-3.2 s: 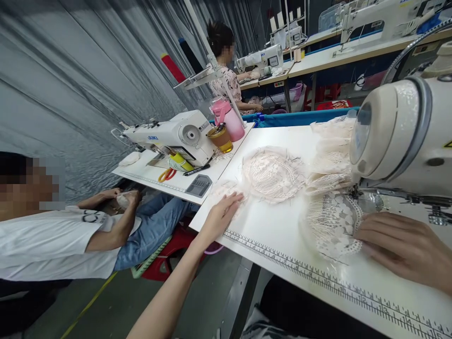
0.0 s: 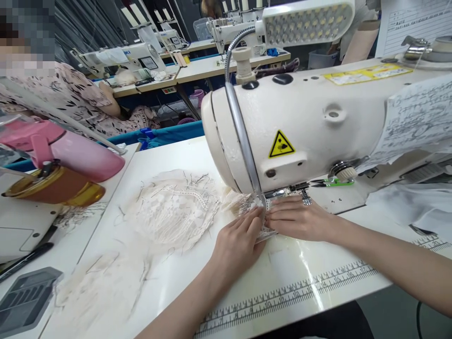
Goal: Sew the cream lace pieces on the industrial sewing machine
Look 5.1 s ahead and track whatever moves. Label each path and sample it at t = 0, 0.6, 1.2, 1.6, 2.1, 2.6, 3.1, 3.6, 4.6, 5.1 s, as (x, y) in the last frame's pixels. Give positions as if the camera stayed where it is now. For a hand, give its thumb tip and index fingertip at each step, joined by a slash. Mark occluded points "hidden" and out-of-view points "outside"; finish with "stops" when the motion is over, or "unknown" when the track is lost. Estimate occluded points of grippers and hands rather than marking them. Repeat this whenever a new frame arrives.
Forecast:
cream lace cup piece: (256, 211) (253, 210) (252, 209) (250, 208) (251, 207) (248, 207) (247, 205) (247, 206) (245, 201) (242, 199)
left hand: (258, 232)/(265, 227) (258, 226)/(263, 215) (264, 225)/(270, 207) (263, 222)/(271, 204) (255, 224)/(266, 213) (255, 223)/(264, 206) (259, 226)/(266, 203) (262, 225)/(269, 203) (252, 222)/(262, 205) (257, 220)/(261, 202)
right hand: (277, 221)/(269, 226) (278, 211)/(274, 219) (282, 206)/(279, 213) (285, 201)/(277, 211) (282, 206)/(270, 208) (275, 214)/(270, 219) (281, 209)/(275, 213) (287, 201)/(278, 205) (274, 213)/(264, 216) (277, 210)/(265, 212)

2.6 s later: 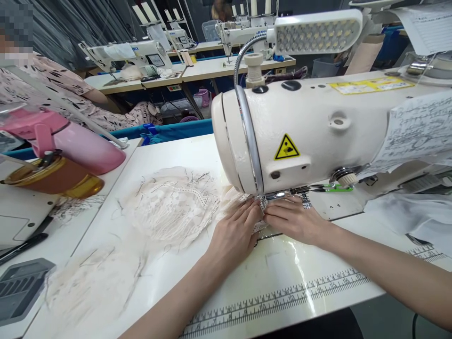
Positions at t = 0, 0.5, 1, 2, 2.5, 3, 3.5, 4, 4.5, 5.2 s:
cream lace cup piece: (247, 207) (247, 205) (247, 207) (244, 202) (242, 199) (240, 200) (237, 198) (239, 198) (239, 197) (238, 202)
left hand: (253, 224)/(263, 208) (257, 228)/(265, 205) (261, 226)/(268, 205) (251, 223)/(261, 207) (256, 221)/(260, 204) (260, 223)/(265, 205) (261, 218)/(265, 202) (262, 222)/(263, 207) (262, 220)/(262, 204) (251, 215)/(253, 203)
right hand: (274, 216)/(268, 221) (280, 211)/(274, 215) (286, 203)/(277, 207) (273, 215)/(264, 217) (276, 212)/(264, 214) (284, 206)/(271, 206) (287, 203)/(270, 203) (269, 221)/(265, 205) (267, 219)/(265, 201) (281, 206)/(280, 199)

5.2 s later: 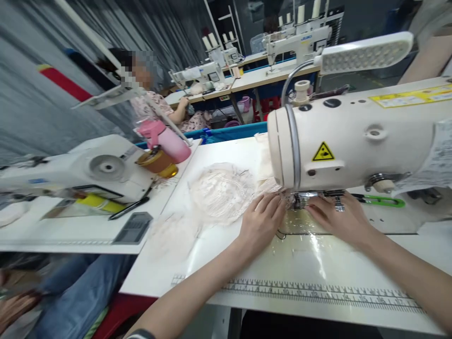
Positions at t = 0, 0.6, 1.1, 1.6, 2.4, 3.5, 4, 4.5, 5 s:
cream lace cup piece: (173, 236) (173, 236) (173, 236) (170, 237) (218, 191) stops
cream lace cup piece: (222, 193) (224, 196) (236, 202) (267, 257) (273, 249) (291, 226) (289, 224) (286, 223) (279, 225)
left hand: (281, 208)/(284, 198) (192, 183)/(203, 192) (231, 202)/(233, 205) (197, 238)/(191, 235) (289, 264)/(293, 240) (291, 222)/(301, 204) (291, 218)/(300, 203) (291, 216)/(299, 202) (280, 269)/(285, 248)
right hand: (310, 206)/(310, 199) (311, 203)/(315, 204) (313, 205)/(314, 204) (310, 211)/(307, 206) (315, 210)/(302, 211) (317, 207)/(307, 209) (318, 205)/(304, 206) (315, 204)/(306, 206) (318, 213)/(304, 215)

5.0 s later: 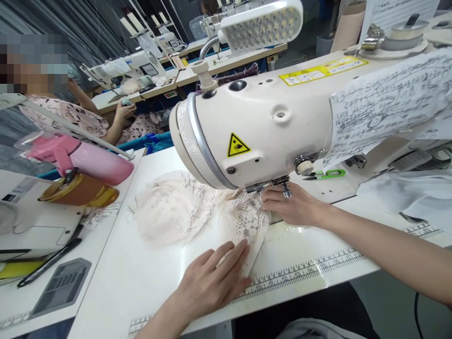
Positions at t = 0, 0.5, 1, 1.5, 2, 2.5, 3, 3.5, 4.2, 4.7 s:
cream lace cup piece: (244, 226) (252, 209) (250, 208) (252, 209) (252, 208) (247, 204) (245, 205) (245, 203) (242, 200) (242, 199)
left hand: (246, 274)/(249, 250) (242, 217)/(253, 215) (245, 218)/(257, 203) (243, 220)/(258, 201) (251, 218)/(259, 198) (249, 220)/(261, 205) (242, 219)/(255, 203) (248, 220)/(254, 200) (254, 218)/(257, 199) (255, 214)/(258, 196)
right hand: (278, 203)/(266, 209) (270, 209)/(267, 212) (267, 209)/(267, 214) (270, 205)/(270, 214) (269, 205)/(268, 210) (269, 202)/(267, 207) (264, 209)/(256, 213) (266, 207)/(259, 213) (272, 199)/(261, 201) (269, 197)/(263, 196)

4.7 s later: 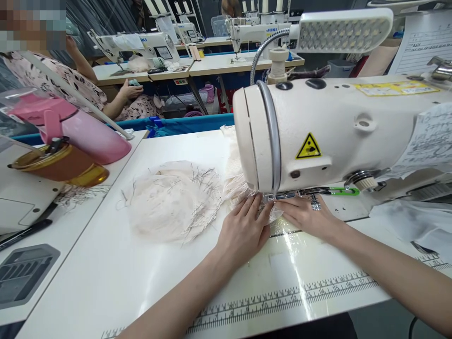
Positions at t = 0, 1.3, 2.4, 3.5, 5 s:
cream lace cup piece: (254, 202) (257, 208) (260, 216) (261, 214) (256, 207)
left hand: (267, 221)/(272, 202) (265, 227)/(261, 234) (262, 231)/(271, 205) (258, 229)/(272, 207) (267, 229)/(278, 216)
right hand: (286, 205)/(279, 203) (278, 231)/(275, 231) (275, 234)/(271, 237) (275, 231)/(271, 235) (284, 211)/(282, 214)

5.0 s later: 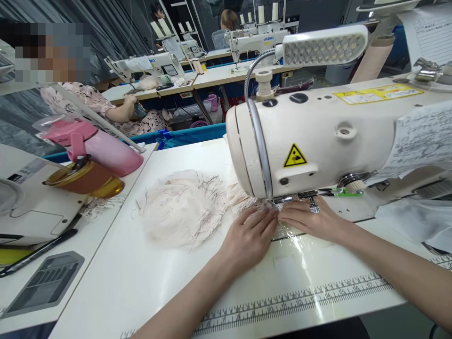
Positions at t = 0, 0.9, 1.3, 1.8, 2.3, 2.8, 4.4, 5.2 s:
cream lace cup piece: (258, 211) (251, 203) (249, 201) (247, 200) (246, 201) (246, 201) (253, 188) (253, 188)
chain of cream lace pieces: (231, 169) (231, 169) (231, 169) (231, 169) (231, 169) hidden (238, 148) (238, 154)
left hand: (270, 232)/(280, 220) (264, 222)/(268, 215) (268, 227)/(273, 209) (269, 228)/(274, 210) (268, 225)/(272, 210) (268, 224)/(271, 206) (252, 153)/(249, 151) (176, 218)/(186, 216)
right hand: (285, 215)/(284, 217) (280, 216)/(274, 219) (281, 210)/(275, 211) (283, 204)/(277, 205) (283, 209)/(275, 206) (280, 215)/(272, 207) (293, 207)/(288, 205) (287, 210)/(286, 208)

